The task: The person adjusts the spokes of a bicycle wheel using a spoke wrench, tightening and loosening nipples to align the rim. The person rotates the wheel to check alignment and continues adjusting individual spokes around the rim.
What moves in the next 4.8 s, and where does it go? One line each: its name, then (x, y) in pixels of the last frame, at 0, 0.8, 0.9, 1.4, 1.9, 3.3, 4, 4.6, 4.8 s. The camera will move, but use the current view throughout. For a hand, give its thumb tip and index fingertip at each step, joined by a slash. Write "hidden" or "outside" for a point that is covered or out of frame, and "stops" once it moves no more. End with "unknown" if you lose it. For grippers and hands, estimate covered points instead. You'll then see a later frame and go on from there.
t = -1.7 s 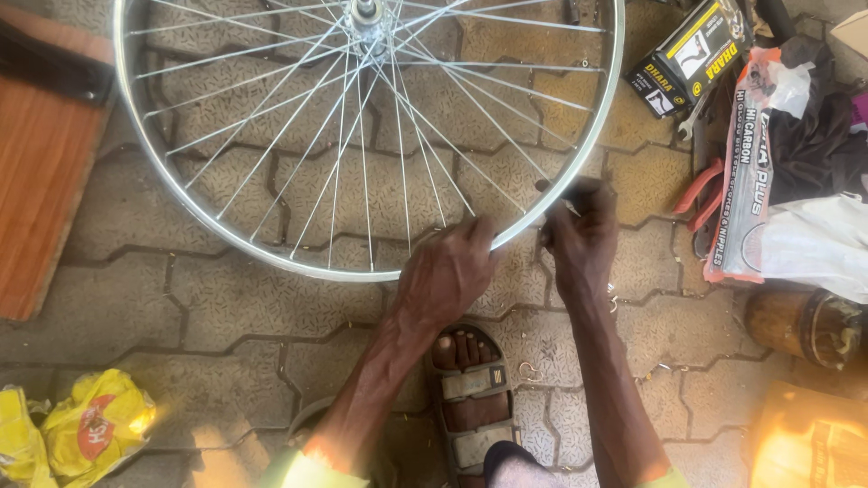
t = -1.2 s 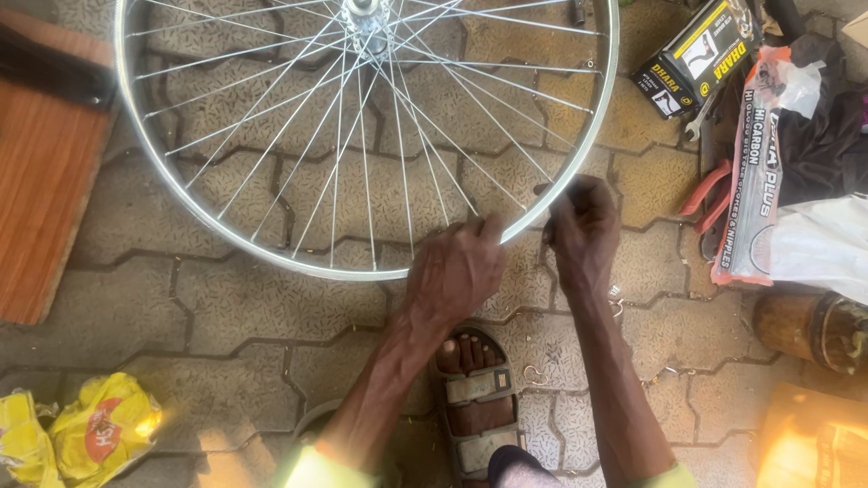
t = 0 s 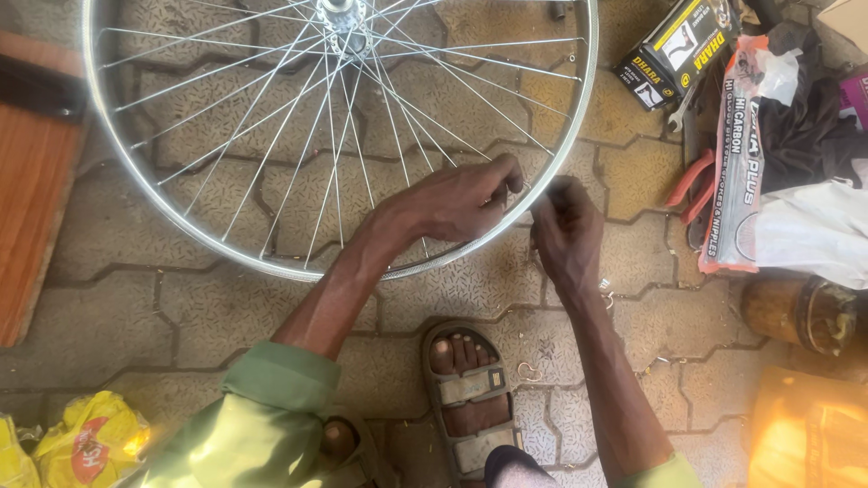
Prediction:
silver spoked bicycle wheel: (343, 30) (345, 26) (345, 26) (343, 26) (349, 26) (367, 59) (362, 42) stops
round metal spoke wrench: hidden (572, 186) (572, 186) (572, 186) (572, 186) (578, 193) (611, 178) (645, 164) (573, 145)
left hand: (513, 206)/(522, 193) (464, 231)/(467, 237) (463, 237)/(467, 240) (468, 238)/(474, 234) (472, 224)/(467, 218) (300, 157)/(300, 165) (194, 152)/(150, 136) (108, 151)/(145, 141) (128, 174)/(154, 148)
right hand: (541, 195)/(541, 193) (525, 216)/(542, 194) (525, 212)/(532, 202) (531, 204)/(533, 201) (573, 212)/(579, 201) (602, 182)/(586, 185) outside (637, 164)/(625, 162) (561, 157)/(566, 150)

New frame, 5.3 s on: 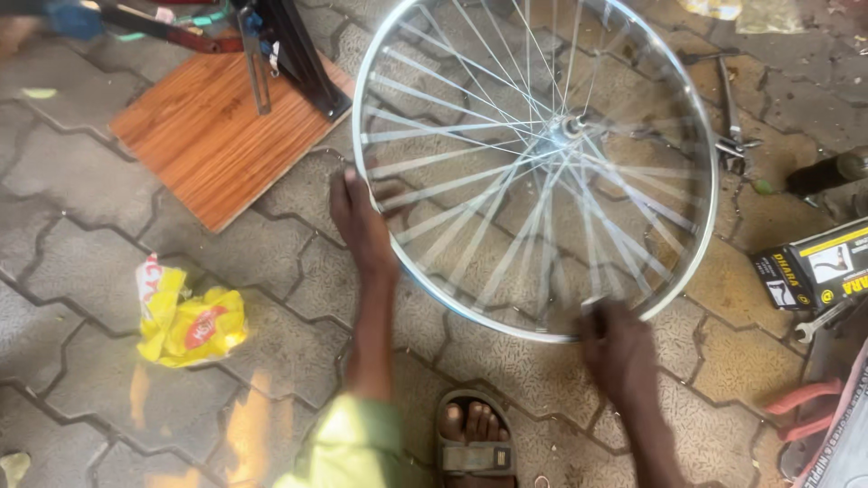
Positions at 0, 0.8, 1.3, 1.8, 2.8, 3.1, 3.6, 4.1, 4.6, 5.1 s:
silver spoked bicycle wheel: (548, 146) (563, 192) (567, 191) (566, 189) (565, 187) (565, 185) (565, 185) stops
round metal spoke wrench: (594, 305) (590, 302) (494, 204) (504, 196) (504, 195) (508, 200) (509, 207) (501, 220) (501, 224) (504, 227)
left hand: (353, 173)/(369, 164) (370, 173)/(386, 164) (383, 164)/(383, 155) (378, 162)/(377, 157) (385, 162)/(386, 155) (383, 161)/(383, 155) (379, 164)/(376, 158) stops
right hand: (579, 317)/(590, 331) (575, 317)/(586, 328) (481, 226)/(486, 217) (488, 213)/(504, 184) (491, 217)/(505, 176) (497, 225)/(509, 182) (495, 231)/(509, 185) (486, 238)/(497, 209) stops

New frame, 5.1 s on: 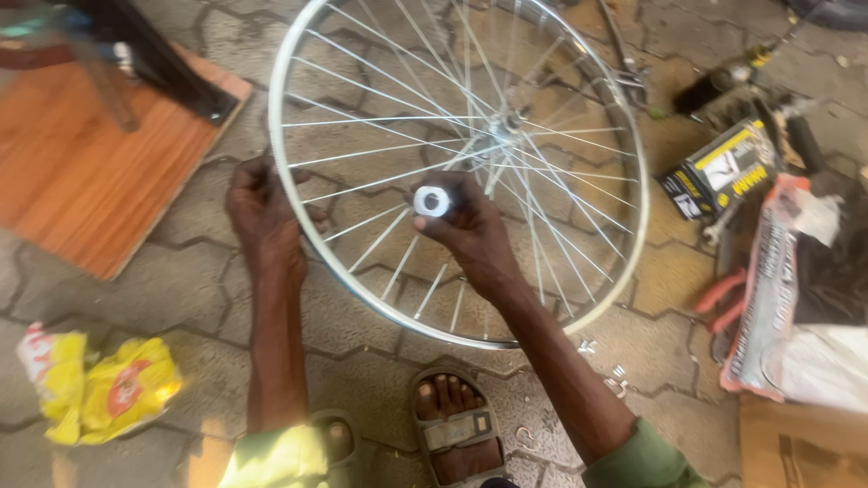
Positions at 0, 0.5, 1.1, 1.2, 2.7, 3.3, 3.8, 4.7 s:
round metal spoke wrench: (431, 202) (437, 195) (422, 205) (424, 199) (388, 161) (347, 168) (332, 172) (329, 169)
left hand: (284, 165)/(283, 157) (291, 198)/(289, 180) (293, 170)/(291, 160) (291, 167)/(291, 159) (292, 173)/(292, 160) (275, 179)/(308, 185) (284, 179)/(314, 188) (286, 178)/(315, 184)
right hand: (419, 221)/(425, 188) (424, 216)/(430, 187) (412, 224)/(414, 189) (415, 224)/(418, 183) (374, 184)/(385, 146) (346, 179)/(348, 159) (322, 175)/(336, 163) (332, 173)/(340, 160)

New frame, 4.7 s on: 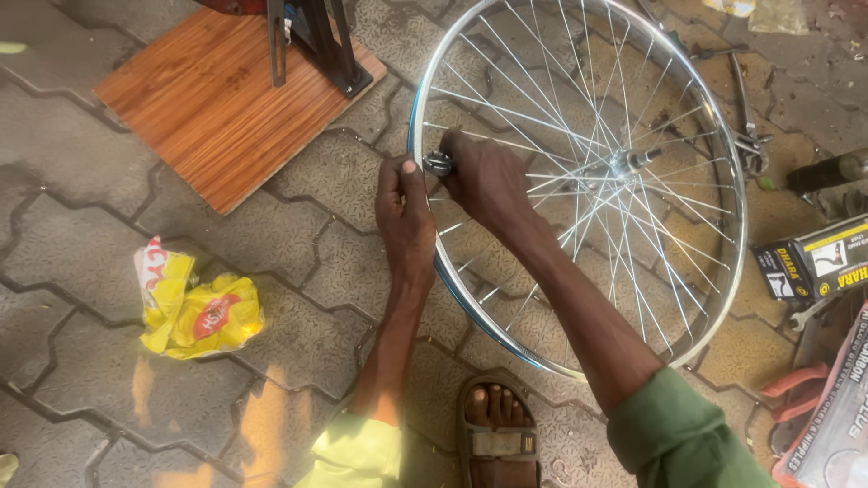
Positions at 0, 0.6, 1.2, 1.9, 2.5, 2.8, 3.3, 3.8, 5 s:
round metal spoke wrench: (437, 163) (439, 154) (440, 153) (439, 154) (436, 155) (436, 157) (438, 154) (433, 164) (477, 165)
left hand: (409, 162)/(430, 174) (420, 167)/(431, 157) (416, 163)/(430, 153) (417, 166)/(431, 157) (418, 165)/(431, 156) (417, 163)/(431, 156) (414, 163)/(427, 153) (410, 174)/(408, 144) (418, 163)/(413, 147)
right hand: (440, 167)/(450, 156) (436, 172)/(447, 156) (436, 160)/(454, 143) (439, 170)/(445, 160) (440, 165)/(448, 161) (434, 162)/(448, 156) (437, 152)/(454, 156) (434, 173)/(431, 153) (464, 186)/(479, 172)

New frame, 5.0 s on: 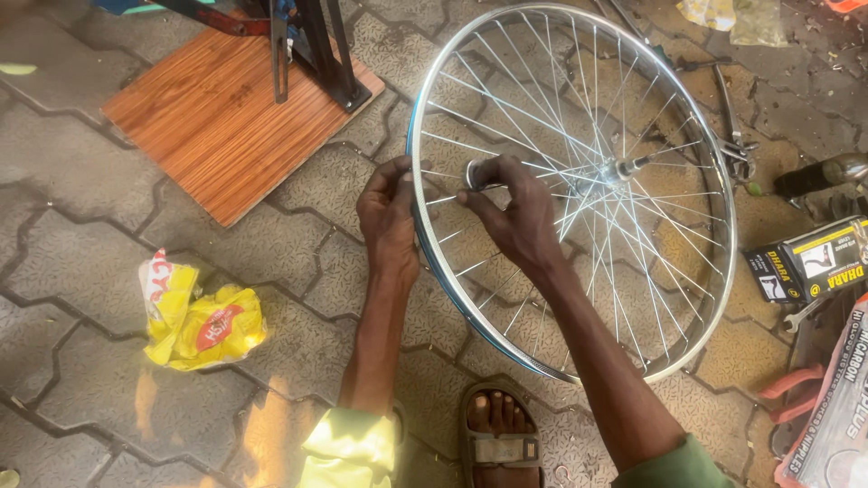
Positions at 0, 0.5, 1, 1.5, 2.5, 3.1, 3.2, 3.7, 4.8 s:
round metal spoke wrench: (473, 175) (473, 173) (480, 168) (478, 168) (478, 167) (486, 163) (488, 160) (477, 159) (438, 166)
left hand: (416, 174)/(411, 159) (411, 167)/(412, 159) (411, 170)/(408, 163) (411, 171)/(411, 161) (414, 167)/(410, 157) (412, 159)/(413, 152) (409, 157)/(411, 145) (416, 168)/(412, 161) (420, 171)/(419, 166)
right hand: (462, 195)/(475, 181) (462, 196)/(472, 185) (473, 188)/(474, 180) (469, 190)/(473, 182) (469, 192)/(471, 182) (473, 184)/(479, 176) (476, 181)/(486, 169) (468, 181)/(475, 145) (441, 180)/(450, 168)

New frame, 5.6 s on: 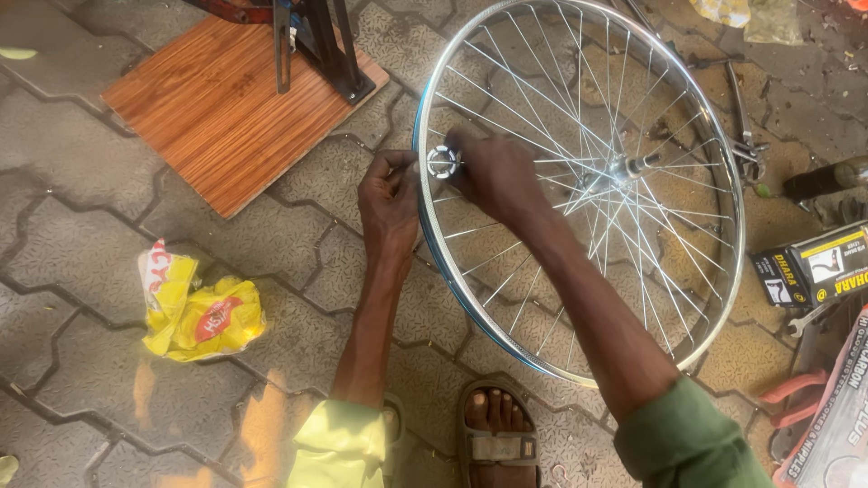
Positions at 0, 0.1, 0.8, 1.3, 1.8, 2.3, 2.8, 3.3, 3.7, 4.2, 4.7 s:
round metal spoke wrench: (442, 161) (442, 163) (446, 158) (443, 162) (444, 162) (473, 131) (450, 152) stops
left hand: (425, 165)/(423, 161) (422, 164)/(423, 161) (413, 178)/(429, 163) (414, 176)/(426, 162) (415, 174)/(429, 163) (404, 141)/(429, 134) (413, 161)/(422, 136) (413, 160)/(423, 135) (413, 159)/(425, 134) (413, 161)/(423, 148) (415, 163)/(429, 156)
right hand: (450, 166)/(456, 156) (442, 174)/(445, 157) (440, 179)/(447, 164) (434, 182)/(445, 163) (438, 182)/(449, 168) (465, 152)/(472, 127) (438, 165)/(445, 154) (438, 170)/(450, 166) (436, 175)/(445, 161) (443, 164)/(447, 139) (437, 169)/(444, 157)

